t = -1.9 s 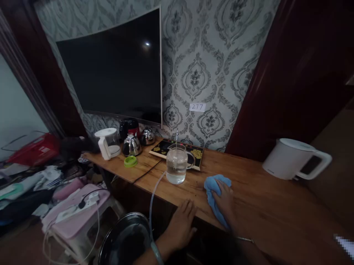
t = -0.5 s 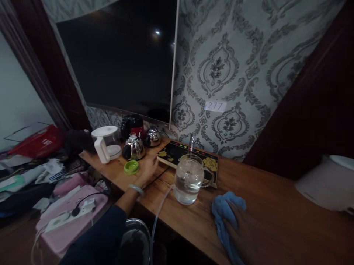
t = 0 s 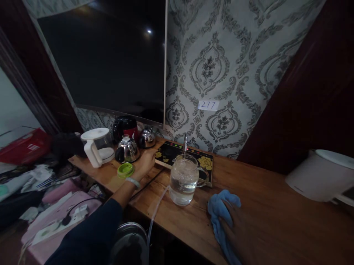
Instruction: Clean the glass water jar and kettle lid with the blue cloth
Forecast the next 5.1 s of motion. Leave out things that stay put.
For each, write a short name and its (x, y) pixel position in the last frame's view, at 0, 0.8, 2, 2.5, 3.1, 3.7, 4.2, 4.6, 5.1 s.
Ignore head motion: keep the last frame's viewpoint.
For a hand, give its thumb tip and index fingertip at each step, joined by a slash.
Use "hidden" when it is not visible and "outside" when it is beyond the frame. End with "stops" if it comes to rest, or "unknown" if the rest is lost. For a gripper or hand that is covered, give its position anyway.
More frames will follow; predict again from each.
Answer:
green plastic lid: (126, 170) (126, 170) (126, 170) (130, 171) (140, 183) (146, 200) (161, 193) (183, 178) (201, 169)
glass water jar with handle: (184, 182) (184, 182) (184, 182) (184, 182) (184, 182) (183, 186) (189, 193) (193, 202) (194, 203)
left hand: (154, 155)/(159, 150) (172, 146)/(174, 148) (128, 177)/(128, 171) (126, 175)/(127, 177) (133, 184)/(135, 183) (138, 202)/(143, 199) (154, 195)/(157, 190) (176, 180)/(179, 177) (201, 170)/(199, 170)
right hand: (221, 215)/(220, 201) (220, 220)/(220, 201) (221, 219)/(218, 204) (219, 212)/(219, 198) (215, 192)/(213, 179) (204, 183)/(203, 186) (203, 201)/(204, 206) (212, 206)/(211, 209) (189, 183)/(197, 149)

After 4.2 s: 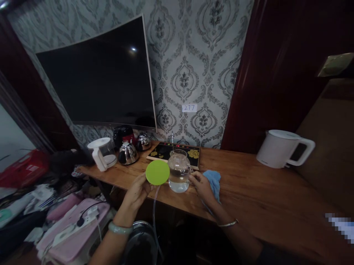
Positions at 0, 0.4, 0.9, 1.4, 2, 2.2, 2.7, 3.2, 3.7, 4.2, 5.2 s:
green plastic lid: (158, 172) (171, 159) (181, 151) (182, 151) (181, 155) stops
blue cloth: (213, 184) (213, 184) (213, 184) (213, 184) (213, 184) (213, 184) (213, 184) (213, 184) (213, 184) (207, 186) (217, 191)
left hand: (153, 172)/(154, 171) (166, 160)/(168, 160) (179, 150)/(180, 152) (171, 153)/(170, 150) (178, 149)/(179, 148) (179, 150)/(179, 148) (178, 151)/(179, 149) (177, 152)/(177, 151) (177, 151)/(177, 151) (168, 170)/(167, 168) (192, 173)/(196, 181)
right hand: (188, 175)/(190, 180) (194, 177)/(195, 181) (175, 161)/(178, 139) (177, 159)/(174, 145) (175, 162)/(173, 149) (174, 161)/(173, 149) (173, 161)/(173, 150) (175, 164)/(175, 151) (201, 168)/(199, 159) (203, 193)/(202, 179) (217, 195)/(215, 185)

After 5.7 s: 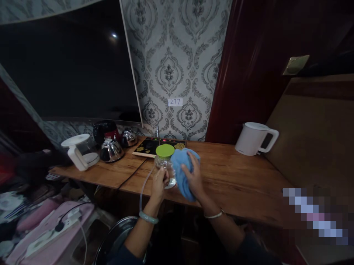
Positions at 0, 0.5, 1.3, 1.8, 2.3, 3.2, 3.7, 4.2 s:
green plastic lid: (165, 151) (165, 150) (165, 150) (167, 151) (166, 150) (172, 149) (167, 150) (167, 151)
blue cloth: (184, 169) (180, 170) (175, 172) (190, 189) (171, 200) (164, 156) (159, 173) (162, 176)
left hand: (164, 167)/(167, 177) (164, 167)/(168, 177) (163, 167)/(168, 175) (171, 169)/(175, 172) (172, 193)/(156, 176) (166, 146)/(167, 136) (158, 166)/(154, 159) (162, 175)/(160, 163)
right hand: (184, 165)/(187, 154) (180, 157)/(178, 153) (175, 175)/(172, 165) (193, 175)/(193, 168) (182, 193)/(167, 174) (170, 169)/(168, 177) (170, 169)/(168, 177) (172, 168)/(171, 178)

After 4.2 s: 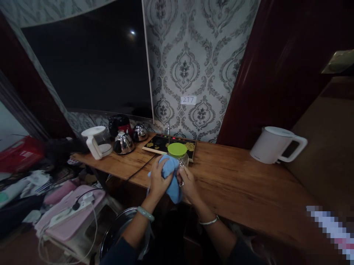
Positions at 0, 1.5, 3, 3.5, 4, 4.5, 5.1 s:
green plastic lid: (177, 149) (184, 149) stops
blue cloth: (170, 174) (175, 176) hidden (177, 171) (171, 178) (196, 221) (200, 164)
right hand: (181, 167)/(179, 176) (196, 162)/(196, 171) (197, 162)/(196, 171) (194, 162)/(193, 172) (191, 163)/(189, 171) (190, 209)/(197, 184) (203, 164)/(205, 149)

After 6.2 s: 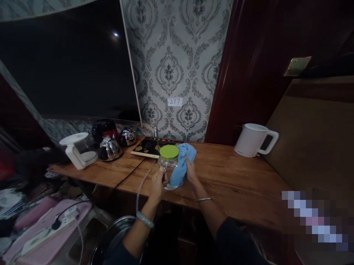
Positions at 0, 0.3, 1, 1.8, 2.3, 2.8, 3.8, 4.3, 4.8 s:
glass water jar with handle: (169, 169) (170, 171) (168, 167) (173, 167) (178, 161) (178, 161) (171, 170) stops
blue cloth: (182, 163) (184, 176) (184, 165) (214, 173) (167, 173) (160, 195) (158, 158) (160, 160) (172, 185)
left hand: (163, 167)/(165, 181) (162, 168)/(164, 181) (163, 168)/(166, 181) (174, 170)/(179, 177) (159, 176)/(158, 171) (152, 194)/(154, 181) (161, 146)/(162, 142) (165, 149)/(164, 146) (181, 192)/(182, 180)
right hand: (185, 155)/(183, 153) (185, 168)/(184, 166) (181, 167)/(184, 162) (211, 181)/(218, 173) (175, 186)/(167, 167) (168, 215)/(159, 190) (178, 167)/(179, 160) (181, 165)/(181, 159) unknown

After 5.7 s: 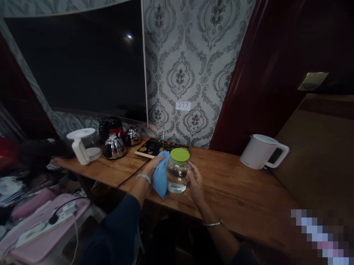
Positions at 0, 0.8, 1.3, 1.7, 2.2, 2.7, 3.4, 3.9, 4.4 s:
blue cloth: (161, 174) (168, 173) (179, 203) (214, 202) (195, 191) (201, 200) (187, 182) (192, 188) (188, 175)
left hand: (167, 158)/(166, 158) (178, 188)/(175, 178) (185, 199)/(179, 177) (184, 182)/(182, 176) (188, 177)/(189, 178) (164, 170)/(164, 183) (157, 165)/(153, 179) (157, 165)/(153, 179) (163, 167)/(160, 181)
right hand: (188, 169)/(187, 160) (185, 171)/(186, 162) (188, 206)/(194, 177) (214, 192)/(223, 177) (192, 190)/(191, 174) (200, 193)/(201, 181) (189, 166)/(184, 163) (195, 177)/(195, 169) (181, 184)/(185, 174)

